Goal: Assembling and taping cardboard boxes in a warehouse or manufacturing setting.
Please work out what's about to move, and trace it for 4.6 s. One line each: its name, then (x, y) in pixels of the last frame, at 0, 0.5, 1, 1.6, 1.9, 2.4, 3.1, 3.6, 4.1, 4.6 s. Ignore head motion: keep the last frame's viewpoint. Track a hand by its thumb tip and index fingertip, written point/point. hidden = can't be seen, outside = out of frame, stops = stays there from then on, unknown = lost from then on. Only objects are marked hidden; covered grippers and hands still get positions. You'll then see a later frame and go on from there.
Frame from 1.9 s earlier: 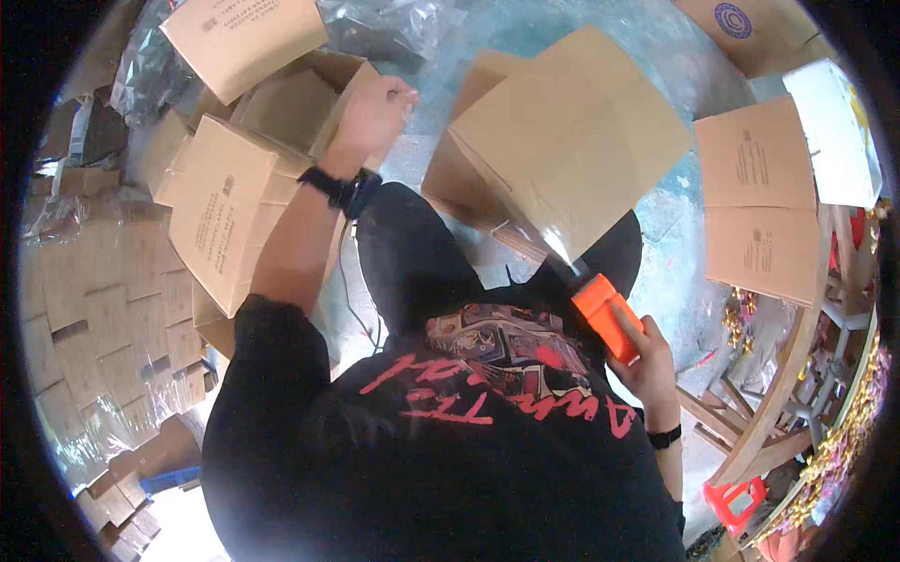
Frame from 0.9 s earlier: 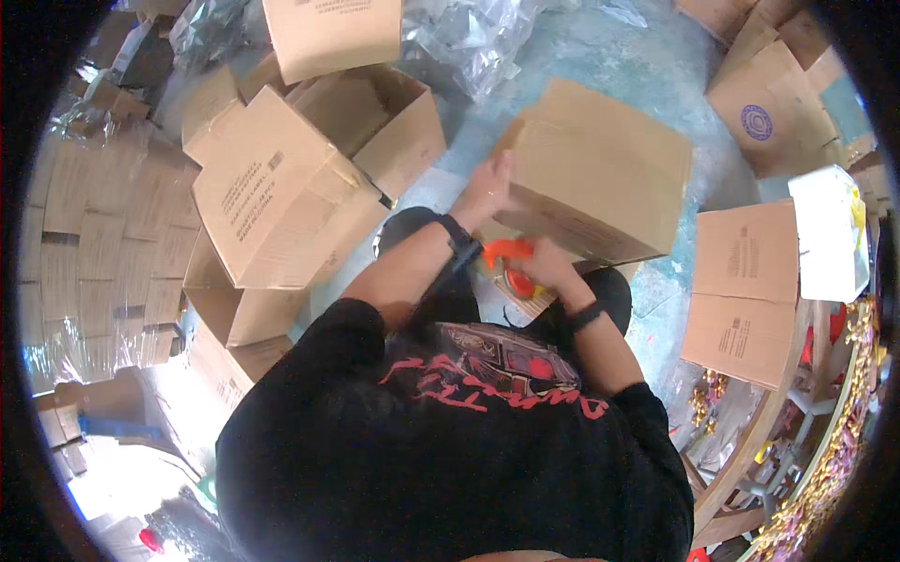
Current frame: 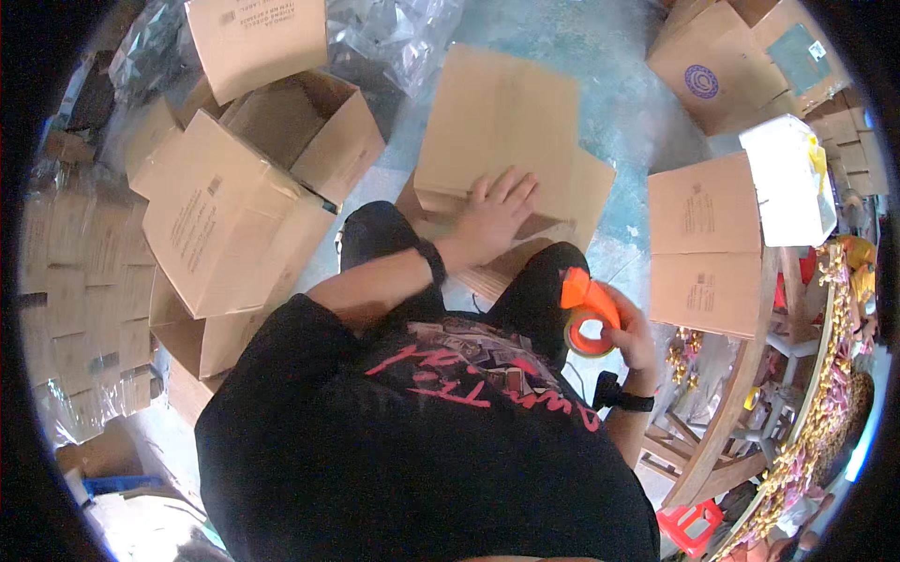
orange tape dispenser: (589, 309) (529, 271) (595, 264) (568, 241) (504, 246) (519, 253) (524, 249) (536, 240) (744, 304) (706, 318)
brown cardboard box: (499, 138) (490, 148) (490, 148) (490, 148) (481, 147) (471, 153) (478, 110) hidden hidden hidden
left hand: (516, 222)/(529, 189) (487, 233)/(507, 247) (373, 155)/(381, 164) (381, 160)/(383, 169) (395, 131)/(373, 122) (493, 215)/(479, 171) (444, 129)/(400, 90) (234, 219)/(213, 184) (193, 164)/(177, 158) (218, 144)/(211, 102)
right hand: (605, 334)/(599, 285) (555, 315)/(540, 262) (615, 298)/(596, 250) (576, 246)/(562, 221) (514, 241)/(520, 228) (524, 250)/(532, 231) (509, 218)/(501, 197) (560, 266)/(598, 194) (743, 313)/(747, 320) (711, 322)/(725, 315)

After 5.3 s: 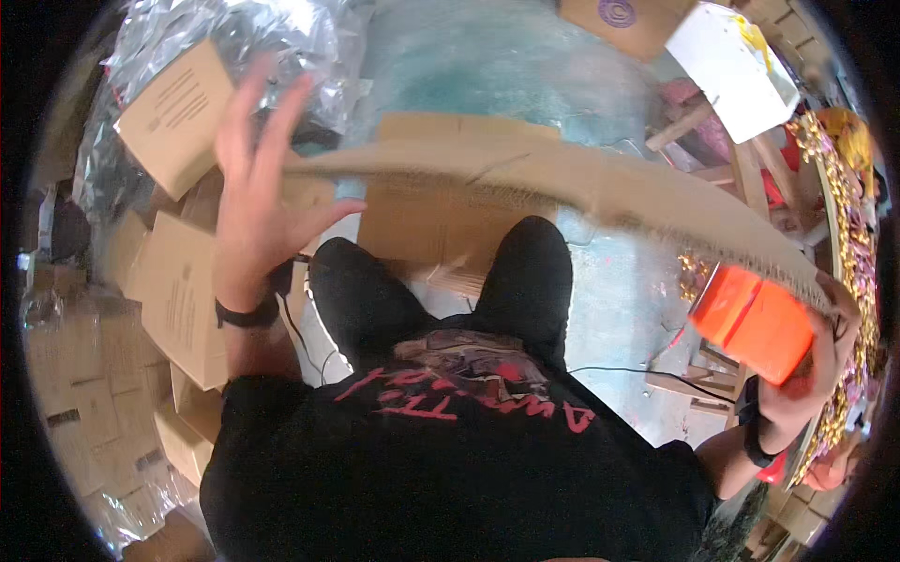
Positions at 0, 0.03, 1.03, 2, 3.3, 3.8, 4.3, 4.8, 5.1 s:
orange tape dispenser: (752, 322) (743, 328) (473, 288) (459, 198) (539, 185) (623, 217) (517, 224) (651, 96) (565, 214)
brown cardboard box: (548, 183) (541, 200) (417, 208) (419, 136) (449, 138) (447, 190) (466, 228) (466, 230) (441, 231)
left hand: (324, 176)/(311, 103) (322, 175)/(323, 100) (315, 167)/(306, 168) (310, 104)/(303, 101) (278, 125)/(285, 110) (312, 190)/(314, 154) (375, 352)/(410, 290) (404, 255)/(368, 225) (404, 237)/(381, 180)
right hand: (772, 332)/(803, 287) (756, 341)/(793, 298) (504, 301)/(498, 272) (487, 200)/(483, 165) (562, 179)/(558, 151) (626, 194)/(590, 194) (544, 221)/(511, 206) (657, 131)/(650, 109) (571, 225)/(562, 197)

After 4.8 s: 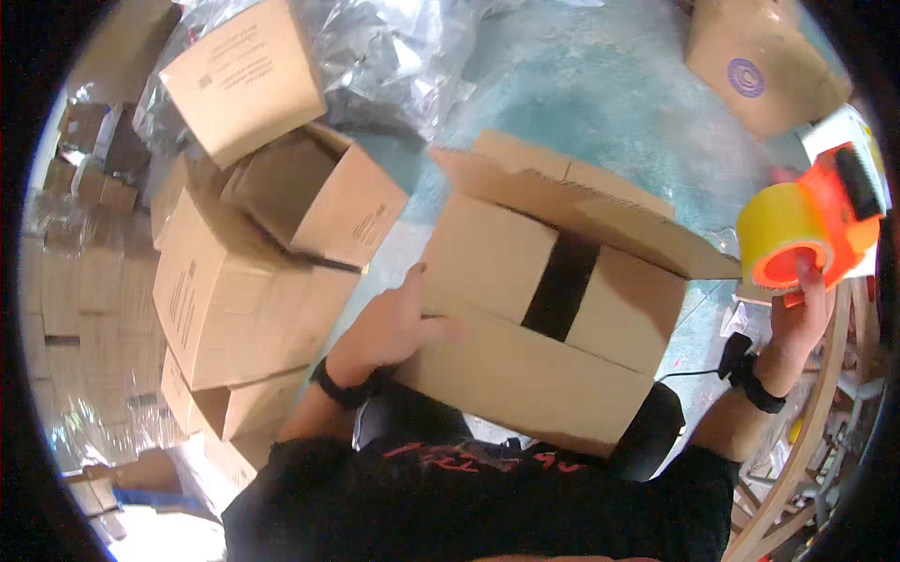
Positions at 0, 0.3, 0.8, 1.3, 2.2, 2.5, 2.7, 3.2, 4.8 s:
orange tape dispenser: (809, 225) (667, 327) (676, 308) (571, 320) (536, 309) (531, 309) (539, 300) (708, 407) (733, 270)
brown cardboard box: (548, 309) (518, 310) (531, 312) (519, 309) (513, 321) (509, 324) (498, 324) (532, 316) (544, 318)
left hand: (467, 329)/(431, 270) (474, 309)/(463, 224) (475, 248)/(477, 231) (466, 251)/(455, 213) (408, 226)/(414, 232) (444, 261)/(443, 243) (499, 313)/(475, 219) (492, 366)/(490, 239) (460, 366)/(465, 331)
right hand: (803, 274)/(800, 237) (673, 347)/(669, 302) (679, 347)/(711, 254) (593, 367)/(581, 302) (579, 351)/(527, 289) (569, 342)/(520, 284) (582, 331)/(537, 274) (716, 433)/(708, 398) (745, 288)/(729, 265)

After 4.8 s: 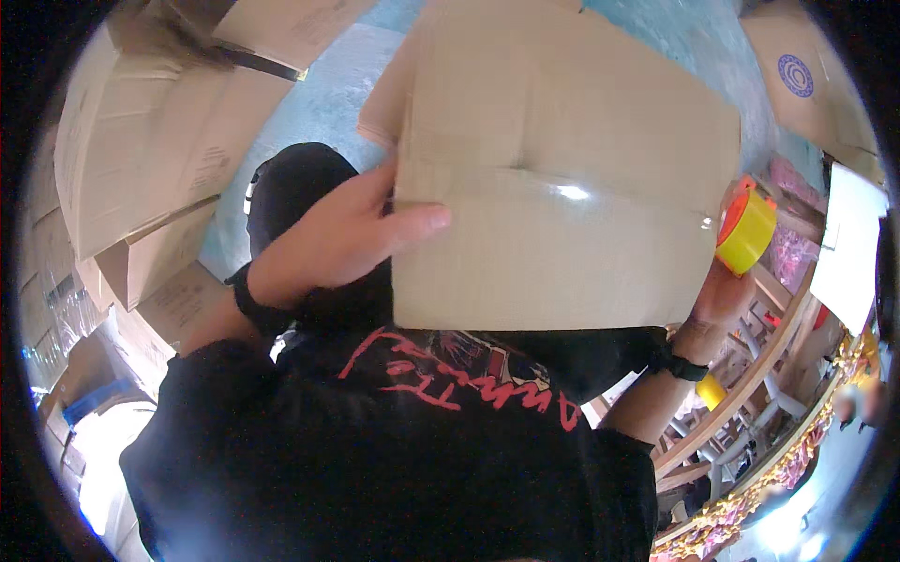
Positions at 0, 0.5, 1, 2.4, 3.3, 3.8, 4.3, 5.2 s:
orange tape dispenser: (744, 228) (820, 228) (573, 344) (414, 137) (635, 131) (495, 283) (605, 341) (639, 354)
brown cardboard box: (555, 176) (592, 105) (592, 105) outside outside (654, 81) (650, 123) (650, 123)
left hand: (432, 210)/(441, 161) (527, 242)/(545, 223) (526, 253)/(534, 259) outside unknown
right hand: (749, 252)/(741, 220) (811, 264)/(810, 239) (571, 397)/(600, 373) (436, 168)/(442, 148) (618, 209)/(672, 129) (520, 313)/(514, 244) (617, 388)/(631, 360) (613, 410)/(655, 372)

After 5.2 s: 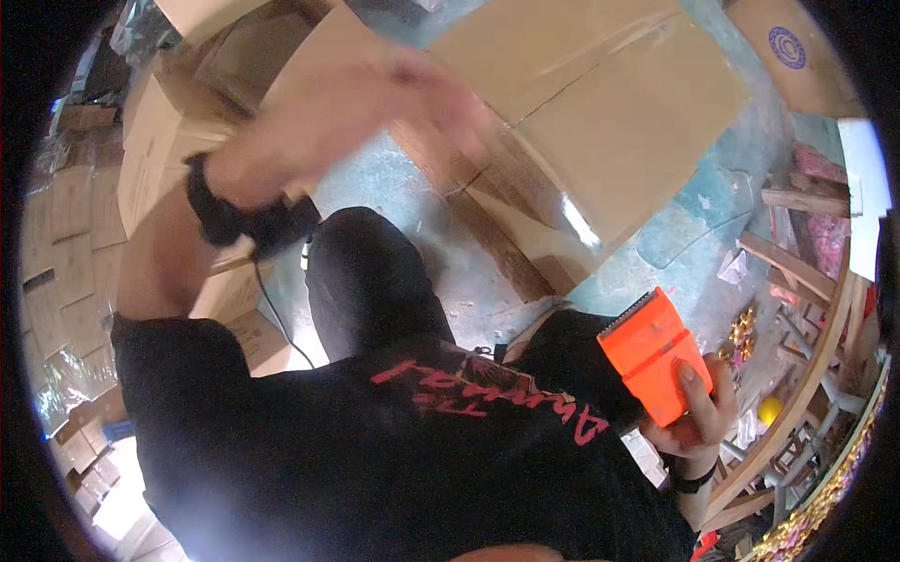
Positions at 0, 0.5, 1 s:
orange tape dispenser: (655, 354) (644, 310) (573, 258)
brown cardboard box: (577, 126) (577, 126) (580, 90)
left hand: (466, 113)/(471, 132) (399, 47)/(376, 64) (465, 6)/outside
right hand: (639, 418)/(670, 368) (651, 363)/(667, 299) (586, 262)/(582, 221)

